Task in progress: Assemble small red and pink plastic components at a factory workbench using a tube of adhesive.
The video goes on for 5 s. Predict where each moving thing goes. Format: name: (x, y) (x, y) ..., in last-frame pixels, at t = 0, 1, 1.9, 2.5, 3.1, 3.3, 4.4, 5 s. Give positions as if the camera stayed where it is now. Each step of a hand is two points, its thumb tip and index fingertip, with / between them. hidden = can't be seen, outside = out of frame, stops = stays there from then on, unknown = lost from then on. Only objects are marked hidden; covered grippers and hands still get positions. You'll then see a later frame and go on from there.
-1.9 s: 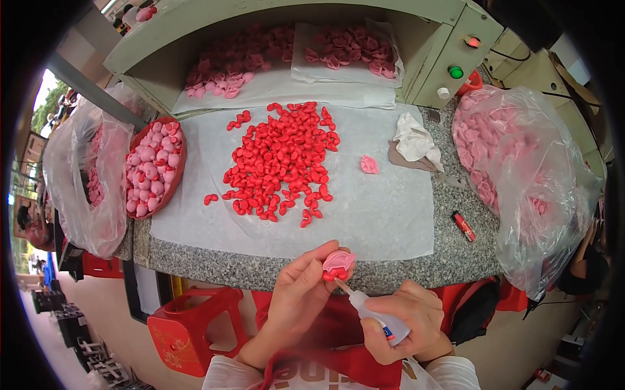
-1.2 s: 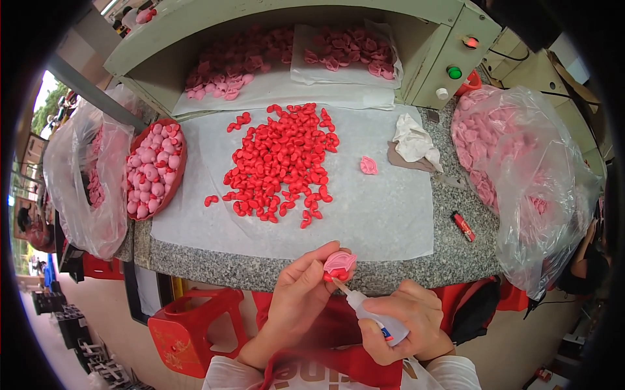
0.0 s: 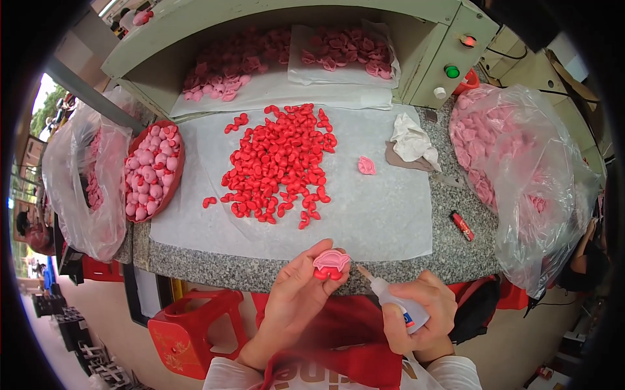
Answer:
small glue bottle: (400, 305) (414, 291) (451, 182) stops
pink toy shell with red feet: (330, 264) (320, 262) (306, 247) (280, 242) (283, 234) (285, 230) (291, 241) (323, 260)
pink plastic half shell: (366, 166) (366, 166) (366, 166) (366, 165) (329, 139) (272, 90) (261, 88) (261, 88)
pink plastic half shell: hidden hidden hidden hidden hidden hidden (377, 211) (365, 211)
left hand: (303, 259)/(329, 241) (292, 259)/(313, 238) (279, 244)/(299, 227) (255, 240)/(273, 223) unknown
right hand: (389, 304)/(399, 286) (404, 289)/(410, 265) (411, 196)/(427, 175) (369, 178)/(377, 159) (339, 152)/(336, 130) (274, 102)/(278, 87) (380, 206)/(373, 206) (371, 220)/(378, 206)

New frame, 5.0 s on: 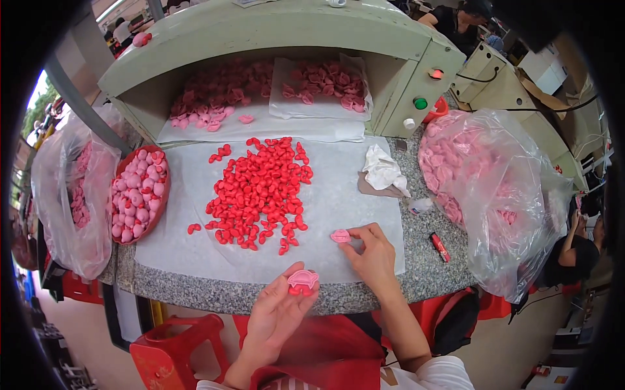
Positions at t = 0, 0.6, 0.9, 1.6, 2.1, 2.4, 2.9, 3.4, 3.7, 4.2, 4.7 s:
pink toy shell with red feet: (303, 282) (297, 277) (303, 275) (308, 278) (310, 279) (314, 277) (316, 287) (318, 290) (318, 291) (320, 286) (316, 279)
pink plastic half shell: (340, 236) (334, 244) (343, 254) (318, 279) (317, 283) (319, 280) (320, 289) (320, 291) (320, 291) (322, 287) (311, 280)
left hand: (277, 278)/(296, 263) (274, 273)/(292, 259) (279, 272)/(297, 259) (292, 282)/(301, 260) (303, 293)/(303, 270) (310, 292)/(307, 270) (321, 303)/(312, 273) (321, 301)/(312, 277) (319, 297)/(313, 276) (321, 294)/(315, 272) (310, 288)/(317, 266)
right hand: (346, 245)/(353, 231) (348, 251)/(341, 243) (365, 264)/(366, 255) (320, 291)/(326, 267) (319, 295)/(325, 270) (321, 292)/(323, 268) (325, 297)/(323, 275) (327, 296)/(324, 280) (324, 294)/(322, 280) (326, 288)/(325, 275) (311, 301)/(315, 272)

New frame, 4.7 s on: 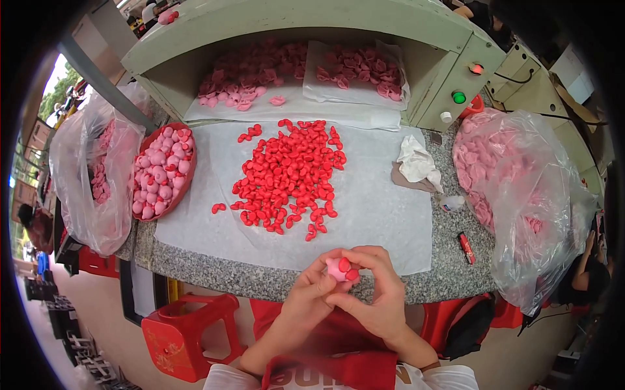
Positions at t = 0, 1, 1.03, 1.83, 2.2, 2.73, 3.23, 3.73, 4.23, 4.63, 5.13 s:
pink toy shell with red feet: (342, 269) (343, 289) (343, 289) (345, 277) (341, 268) (439, 225) (406, 216) (384, 220) (363, 257) (370, 246) (358, 275)
pink plastic half shell: (336, 270) hidden hidden (351, 274) (346, 263) (433, 225) (401, 217) (378, 221) (358, 258) (369, 251) (354, 272)
crumpled white tissue: (418, 162) (418, 162) (418, 162) (418, 162) (418, 162) (424, 162) (388, 199) (353, 222) (353, 252) (335, 234) (336, 281)
left hand: (335, 278)/(343, 255) (344, 299)/(330, 277) (344, 299)/(330, 278) (331, 279)/(340, 262) (327, 269)/(334, 254) (416, 176)/(414, 164) (388, 214)/(390, 201) (365, 247)/(364, 237) (343, 248)/(351, 235) (350, 264)/(353, 244) (334, 262)/(345, 255)
right hand: (335, 291)/(342, 263) (332, 306)/(335, 277) (331, 305)/(335, 277) (349, 288)/(337, 249) (347, 274)/(331, 244) (435, 243)/(436, 210) (414, 222)/(407, 206) (389, 227)/(379, 211) (367, 267)/(361, 234) (362, 260)/(370, 240) (361, 286)/(358, 259)

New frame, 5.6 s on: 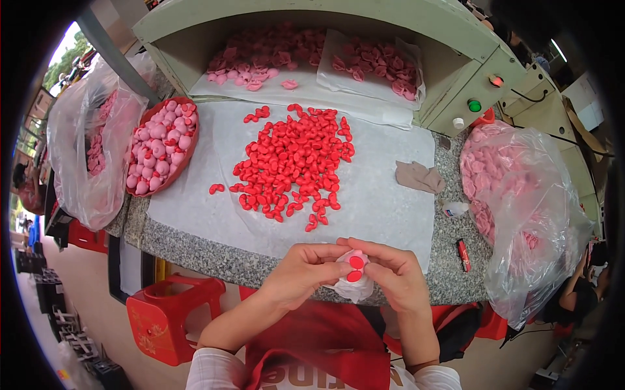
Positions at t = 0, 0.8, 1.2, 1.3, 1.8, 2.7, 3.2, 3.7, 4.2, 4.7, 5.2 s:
pink toy shell with red feet: (355, 267) (347, 257) (349, 253) (351, 259) (351, 272) (355, 274) (354, 278) (356, 278) (355, 276) (353, 273) (350, 274)
pink plastic half shell: (351, 261) (345, 251) (347, 245) (348, 252) (350, 265) (354, 268) hidden hidden hidden (355, 266) (348, 268)
crumpled white tissue: (353, 283) (352, 280) (370, 272) (371, 274) (343, 288) (343, 256) (341, 256) (336, 249) (334, 247) (328, 242) (318, 236)
left hand: (346, 267)/(356, 250) (340, 260)/(350, 242) (339, 259)/(347, 237) (336, 263)/(345, 242) (334, 259)/(339, 255) (342, 287)/(345, 257) (347, 276)/(344, 261) (350, 276)/(347, 263) (350, 273)/(346, 264) (348, 272)/(341, 260) (347, 276)/(342, 260)
right hand: (364, 269)/(351, 242) (356, 258)/(347, 234) (354, 267)/(356, 229) (358, 269)/(355, 232) (354, 279)/(341, 243) (356, 275)/(343, 262) (357, 278)/(347, 265) (356, 279)/(350, 267) (355, 277)/(350, 267) (356, 278)/(340, 247) (352, 276)/(339, 250)

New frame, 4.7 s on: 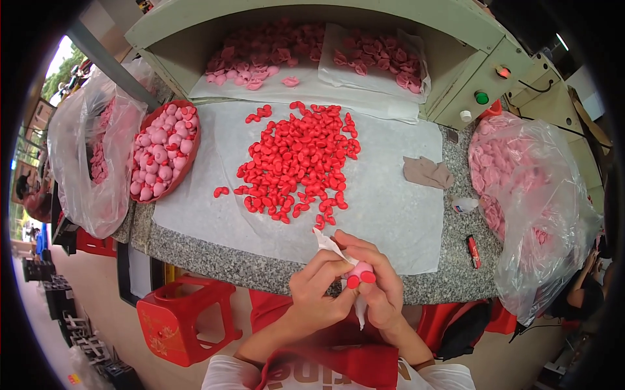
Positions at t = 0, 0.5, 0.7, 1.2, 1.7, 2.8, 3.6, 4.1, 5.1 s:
pink toy shell with red feet: (360, 276) (358, 277) (359, 278) (355, 278) (354, 278) (353, 284) (358, 281) (355, 281) (323, 246)
pink plastic half shell: (362, 269) (355, 271) (356, 272) hidden hidden hidden hidden hidden (324, 250)
crumpled white tissue: (334, 249) (327, 243) (329, 242) (328, 242) (328, 242) (334, 252) (341, 251) (338, 253) (345, 263)
left hand: (356, 274)/(348, 263) (355, 278)/(349, 263) (358, 280)/(353, 263) (354, 278)/(348, 266) (350, 279)/(347, 266) (358, 291)/(352, 277) (352, 283)/(351, 267) (353, 284)/(349, 269) (296, 234)/(326, 231)
right hand: (364, 281)/(347, 250) (360, 279)/(346, 253) (362, 280)/(348, 256) (358, 279)/(346, 249) (356, 279)/(345, 252) (323, 309)/(329, 252) (362, 289)/(350, 242) (362, 287)/(346, 243) (365, 269)/(364, 251)

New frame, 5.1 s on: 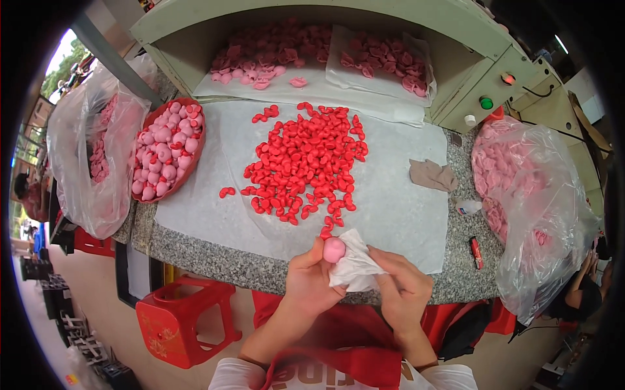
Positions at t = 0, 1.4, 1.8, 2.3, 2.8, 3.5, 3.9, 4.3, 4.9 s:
pink toy shell with red feet: (333, 248) (353, 269) (353, 270) (355, 272) (360, 279) (381, 235) (377, 238) (375, 237) (372, 235)
crumpled white tissue: (355, 264) (362, 259) (361, 259) (361, 266) (363, 271) (379, 224) (375, 227) stops
left hand: (305, 235)/(336, 232) (352, 274)/(346, 254) (350, 273)/(347, 255) (341, 265)/(346, 258) (349, 274)/(352, 267) (372, 232)/(371, 225) (368, 235)/(368, 227) (366, 233)/(367, 227) (363, 230)/(363, 226)
right hand: (375, 270)/(374, 252) (356, 277)/(350, 238) (357, 273)/(348, 240) (357, 277)/(346, 239) (368, 282)/(346, 243) (385, 237)/(366, 206) (384, 244)/(361, 210) (379, 240)/(360, 209) (377, 236)/(362, 199)

